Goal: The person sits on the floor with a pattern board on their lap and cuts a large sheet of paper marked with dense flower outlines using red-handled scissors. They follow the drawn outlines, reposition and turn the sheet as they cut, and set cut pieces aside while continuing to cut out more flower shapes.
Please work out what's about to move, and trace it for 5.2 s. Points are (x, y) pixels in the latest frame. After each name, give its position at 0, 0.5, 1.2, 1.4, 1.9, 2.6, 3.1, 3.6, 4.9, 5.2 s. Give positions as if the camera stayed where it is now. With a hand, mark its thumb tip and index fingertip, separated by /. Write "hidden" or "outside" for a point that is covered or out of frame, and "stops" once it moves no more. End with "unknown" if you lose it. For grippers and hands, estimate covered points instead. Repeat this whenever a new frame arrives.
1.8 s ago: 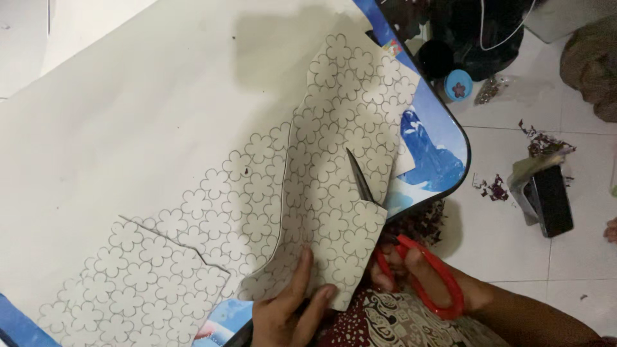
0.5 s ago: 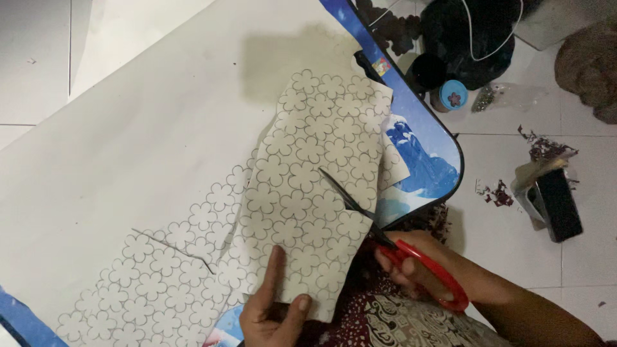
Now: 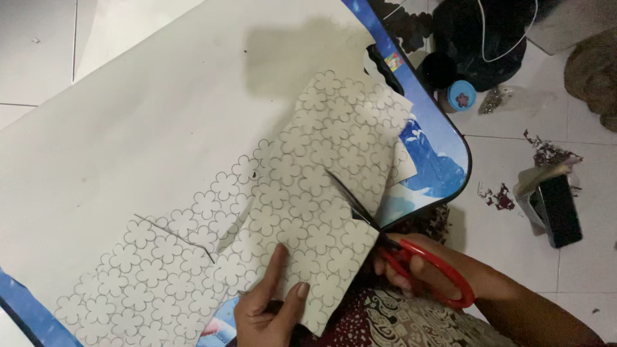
red-handled scissors: (388, 243) (379, 247) (375, 249) (373, 251) (369, 250) (379, 252) (388, 254) (374, 261) (365, 256) (364, 252)
flower-patterned paper strip: (323, 198) (318, 210) (316, 210) (312, 212) (310, 213) (309, 219) (310, 221) (321, 227) (316, 222) (313, 218)
left hand: (301, 289)/(282, 255) (298, 309)/(288, 279) (291, 310)/(273, 275) (284, 309)/(263, 267) (269, 311)/(250, 266) (263, 314)/(245, 267) (256, 306)/(242, 262) (275, 308)/(268, 271) (280, 308)/(284, 281) (280, 308)/(285, 282)
right hand: (421, 252)/(383, 272) (404, 264)/(376, 276) (400, 263)/(375, 276) (399, 261)/(380, 276) (390, 268)/(386, 275) (404, 290)/(405, 271) (408, 285)/(415, 272) (397, 281)/(367, 278) (383, 265)/(339, 263) (378, 263)/(343, 269)

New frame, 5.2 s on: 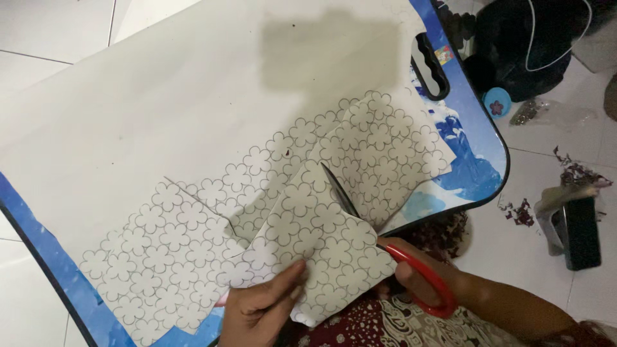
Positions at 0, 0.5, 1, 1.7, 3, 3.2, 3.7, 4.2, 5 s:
red-handled scissors: (388, 248) (383, 237) (342, 209) (306, 188) (341, 205) (348, 207) (347, 212) (330, 204) (327, 210)
flower-patterned paper strip: (337, 207) (336, 203) (287, 181) (281, 142) (254, 159) (256, 162) (270, 164) (246, 152) (247, 156)
left hand: (294, 293)/(302, 268) (291, 287)/(293, 255) (219, 229)/(134, 194) (259, 129)/(212, 73) (232, 160)/(233, 171) (232, 168)/(232, 174) (245, 171)/(216, 187) (222, 157)/(233, 160) (230, 173)/(220, 178)
right hand: (405, 259)/(360, 262) (401, 245)/(356, 260) (364, 201)/(319, 242) (308, 183)/(309, 226) (343, 203)/(328, 209) (358, 204)/(339, 209) (356, 210)/(336, 221) (356, 200)/(326, 213) (327, 209)/(312, 217)

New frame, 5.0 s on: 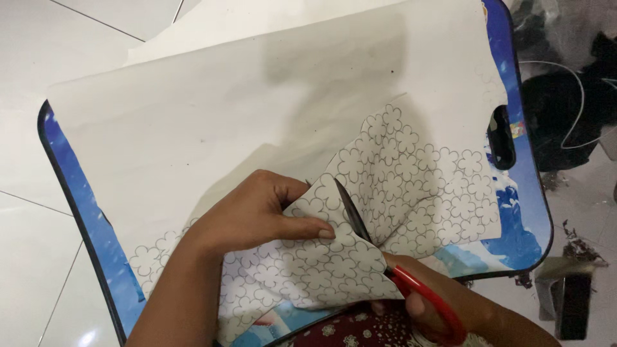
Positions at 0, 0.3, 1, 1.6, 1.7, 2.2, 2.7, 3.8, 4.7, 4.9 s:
red-handled scissors: (393, 273) (394, 265) (392, 266) (386, 270) (386, 270) (389, 268) (394, 269) (390, 257) (385, 264) (383, 261)
flower-patterned paper strip: (347, 217) (346, 219) (344, 219) (343, 220) (343, 220) (346, 221) (356, 220) (367, 213) stops
left hand: (331, 231)/(313, 230) (327, 235)/(294, 232) (322, 238)/(297, 236) (319, 242)/(274, 234) (318, 243)/(270, 234) (313, 241)/(292, 235) (325, 233)/(300, 238) (338, 224)/(316, 237) (337, 246)/(303, 251) (334, 249)/(308, 247)
right hand: (413, 284)/(363, 267) (419, 283)/(369, 270) (419, 278)/(372, 269) (421, 294)/(391, 292) (427, 300)/(394, 293) (413, 296)/(402, 290) (416, 295)/(373, 250) (406, 292)/(355, 257) (421, 300)/(352, 254) (423, 298)/(369, 269)

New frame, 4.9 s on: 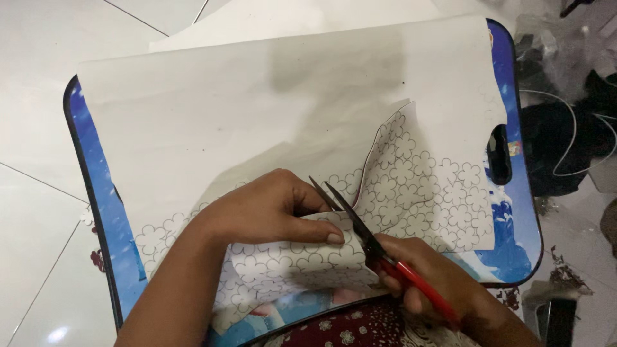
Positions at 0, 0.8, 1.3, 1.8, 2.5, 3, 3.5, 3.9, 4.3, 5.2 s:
red-handled scissors: (382, 256) (390, 231) (414, 122) (437, 106) (446, 102) (395, 192) (412, 84) (416, 94) (406, 101) (387, 104)
flower-patterned paper strip: (371, 212) (357, 155) stops
small flower-patterned paper piece: hidden (244, 221) (261, 225) (277, 203) (316, 120) (262, 50) (322, 101) (334, 118) (330, 133) (253, 59)
left hand: (338, 239)/(312, 238) (270, 168)/(262, 157) (293, 208)/(289, 127) (279, 158)/(275, 146) (285, 133)/(244, 75) (235, 86)/(224, 66) (269, 105)/(262, 83) (309, 147)/(299, 111) (293, 122)/(290, 85) (256, 100)/(246, 62)
right hand: (420, 288)/(366, 266) (384, 268)/(388, 239) (417, 160)/(436, 127) (441, 142)/(455, 117) (443, 132)/(458, 104) (395, 225)/(375, 189) (373, 132)/(368, 113) (372, 129)/(385, 128) (370, 140)/(379, 118) (366, 137)/(367, 121)

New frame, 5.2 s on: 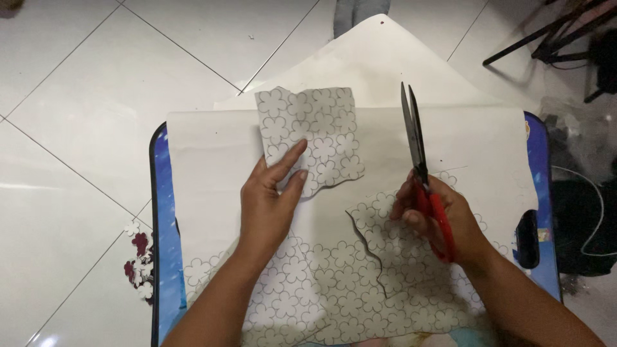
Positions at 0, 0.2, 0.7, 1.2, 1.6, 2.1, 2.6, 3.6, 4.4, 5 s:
red-handled scissors: (423, 187) (420, 185) (431, 176) (441, 162) (444, 156) (403, 244) (403, 249) (402, 248) (393, 243) (400, 247)
small flower-patterned paper piece: (310, 138) (319, 141) (322, 161) (323, 162) (326, 154) (246, 116) (302, 140) (312, 155) (318, 162) (331, 170)
left hand: (307, 171)/(303, 139) (313, 174)/(310, 149) (310, 186)/(301, 134) (305, 172)/(290, 133) (325, 182)/(294, 127) (287, 159)/(258, 117) (330, 193)/(308, 141) (342, 205)/(322, 148) (338, 202)/(321, 160) (353, 220)/(330, 168)
right hand: (401, 215)/(402, 198) (400, 217)/(401, 198) (417, 206)/(407, 191) (427, 180)/(417, 184) (447, 168)/(419, 180) (446, 270)/(376, 232) (427, 280)/(372, 253) (432, 281)/(391, 266) (418, 277)/(383, 260) (425, 275)/(384, 268)

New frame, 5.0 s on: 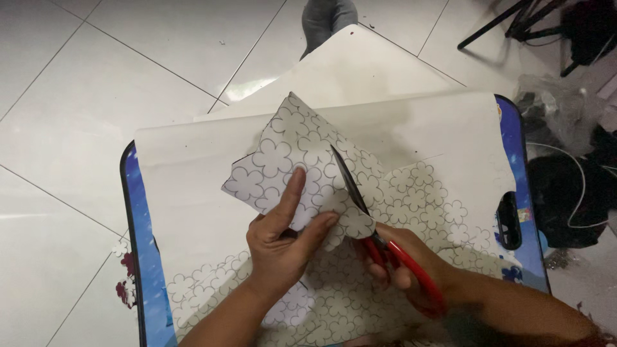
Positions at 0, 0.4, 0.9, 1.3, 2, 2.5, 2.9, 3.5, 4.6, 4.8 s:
red-handled scissors: (380, 241) (385, 241) (386, 241) (381, 233) (381, 238) (384, 240) (385, 234) (387, 242) (391, 241) (393, 242)
small flower-patterned paper piece: (304, 172) (327, 177) (329, 176) (330, 177) (339, 180) (333, 179) (317, 173) (325, 180) stops
left hand: (331, 219)/(303, 169) (339, 227)/(315, 166) (341, 229)/(318, 168) (331, 222)/(310, 160) (322, 232)/(313, 157) (319, 230)/(316, 152) (316, 210)/(305, 152) (340, 223)/(304, 162) (342, 223)/(300, 163) (337, 221)/(303, 163)
right hand: (402, 268)/(368, 263) (411, 270)/(364, 255) (415, 272)/(368, 248) (417, 266)/(384, 263) (408, 279)/(361, 211) (408, 279)/(399, 262) (409, 269)/(386, 253) (423, 266)/(356, 245) (413, 266)/(373, 264) (411, 266)/(378, 263)

